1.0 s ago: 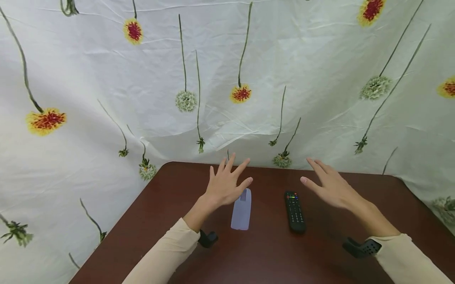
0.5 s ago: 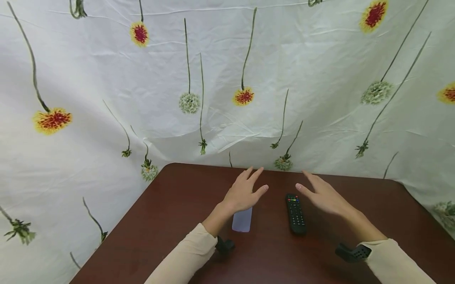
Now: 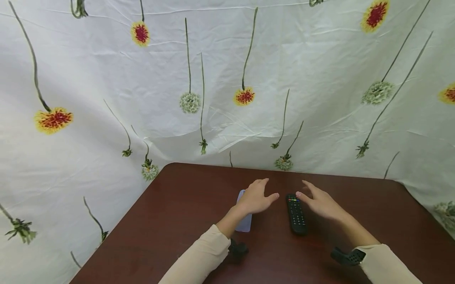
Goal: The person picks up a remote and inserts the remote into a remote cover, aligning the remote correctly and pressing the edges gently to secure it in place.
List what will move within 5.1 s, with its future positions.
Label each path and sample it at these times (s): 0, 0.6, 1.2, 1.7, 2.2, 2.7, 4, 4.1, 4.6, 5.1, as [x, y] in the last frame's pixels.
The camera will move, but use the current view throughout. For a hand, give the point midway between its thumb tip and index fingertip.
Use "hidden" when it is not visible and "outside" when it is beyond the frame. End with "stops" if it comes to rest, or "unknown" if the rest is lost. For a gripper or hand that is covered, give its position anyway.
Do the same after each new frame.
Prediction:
black remote control: [296, 215] [296, 215] [298, 212] [296, 207] [290, 195] [284, 186] [274, 182] stops
left hand: [264, 185] [275, 198] [283, 205] [281, 200] [276, 188] [270, 179] [260, 178] stops
right hand: [289, 186] [291, 201] [291, 204] [288, 199] [282, 188] [276, 178] [266, 175] [267, 175] stops

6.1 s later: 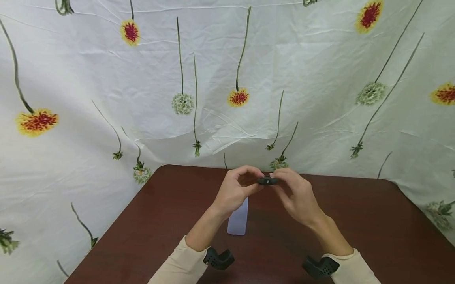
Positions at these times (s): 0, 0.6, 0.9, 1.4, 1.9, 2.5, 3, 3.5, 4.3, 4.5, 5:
black remote control: [267, 181] [269, 180] [266, 183] [266, 183] [266, 183] [266, 177] [265, 175] [269, 177] [268, 172] [267, 171] [263, 170]
left hand: [255, 182] [252, 174] [254, 179] [252, 177] [252, 177] [250, 174] [250, 173] [253, 175] [245, 172] [238, 170] [231, 170]
right hand: [261, 180] [266, 180] [262, 183] [263, 182] [263, 182] [266, 172] [266, 169] [265, 171] [265, 167] [265, 165] [259, 166]

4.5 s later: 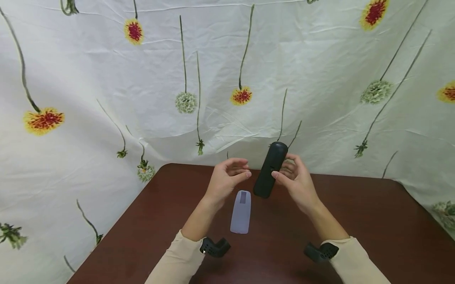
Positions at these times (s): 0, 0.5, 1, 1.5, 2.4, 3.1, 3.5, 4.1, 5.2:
black remote control: [270, 170] [266, 169] [261, 172] [258, 174] [253, 180] [253, 181] [251, 181] [254, 184] [255, 187]
left hand: [241, 169] [234, 168] [229, 170] [228, 174] [232, 188] [231, 193] stops
right hand: [267, 164] [262, 165] [257, 166] [254, 169] [248, 174] [246, 176] [246, 176] [249, 179] [248, 183]

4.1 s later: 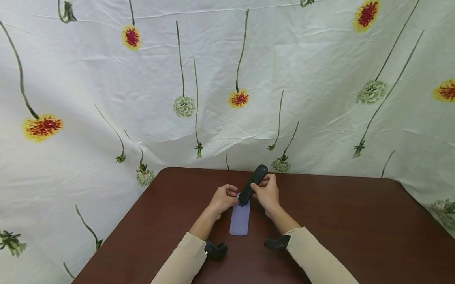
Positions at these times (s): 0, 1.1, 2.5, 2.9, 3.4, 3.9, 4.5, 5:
black remote control: [252, 185] [254, 189] [256, 184] [259, 181] [264, 173] [270, 165] [276, 162] [279, 162]
translucent lavender remote cover: [240, 215] [241, 215] [242, 211] [242, 208] [245, 201] [253, 197] [259, 198] [263, 201]
left hand: [229, 195] [228, 196] [232, 193] [235, 189] [238, 183] [244, 179] [251, 179] [254, 182]
right hand: [248, 181] [247, 185] [250, 180] [253, 178] [257, 170] [261, 162] [268, 157] [270, 156]

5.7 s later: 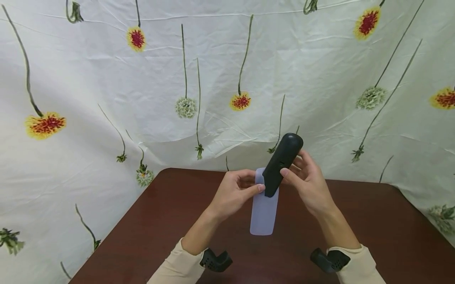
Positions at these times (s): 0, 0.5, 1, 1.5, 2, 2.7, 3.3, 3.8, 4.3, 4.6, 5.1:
black remote control: [282, 164] [280, 161] [270, 152] [271, 152] [274, 153] [272, 154] [273, 153] [272, 155] [272, 155] [272, 155] [266, 159]
translucent lavender remote cover: [264, 202] [261, 199] [259, 193] [259, 194] [261, 197] stops
left hand: [256, 183] [252, 179] [247, 173] [247, 173] stops
right hand: [273, 158] [272, 158] [262, 172] [259, 179] [261, 184] [267, 178] [265, 167] [264, 163] [266, 161] [266, 161] [262, 166]

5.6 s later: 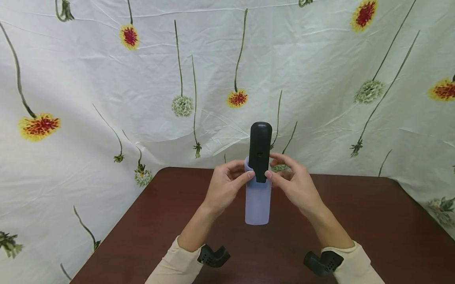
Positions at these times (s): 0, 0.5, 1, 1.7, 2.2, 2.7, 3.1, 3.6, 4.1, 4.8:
black remote control: [259, 154] [261, 155] [265, 157] [266, 159] [267, 161] [268, 162] [270, 163] [270, 164] [268, 165] [266, 161]
right hand: [258, 165] [256, 172] [258, 164] [260, 163] [260, 164] [260, 164] [265, 160] [265, 159] [264, 162] [259, 164]

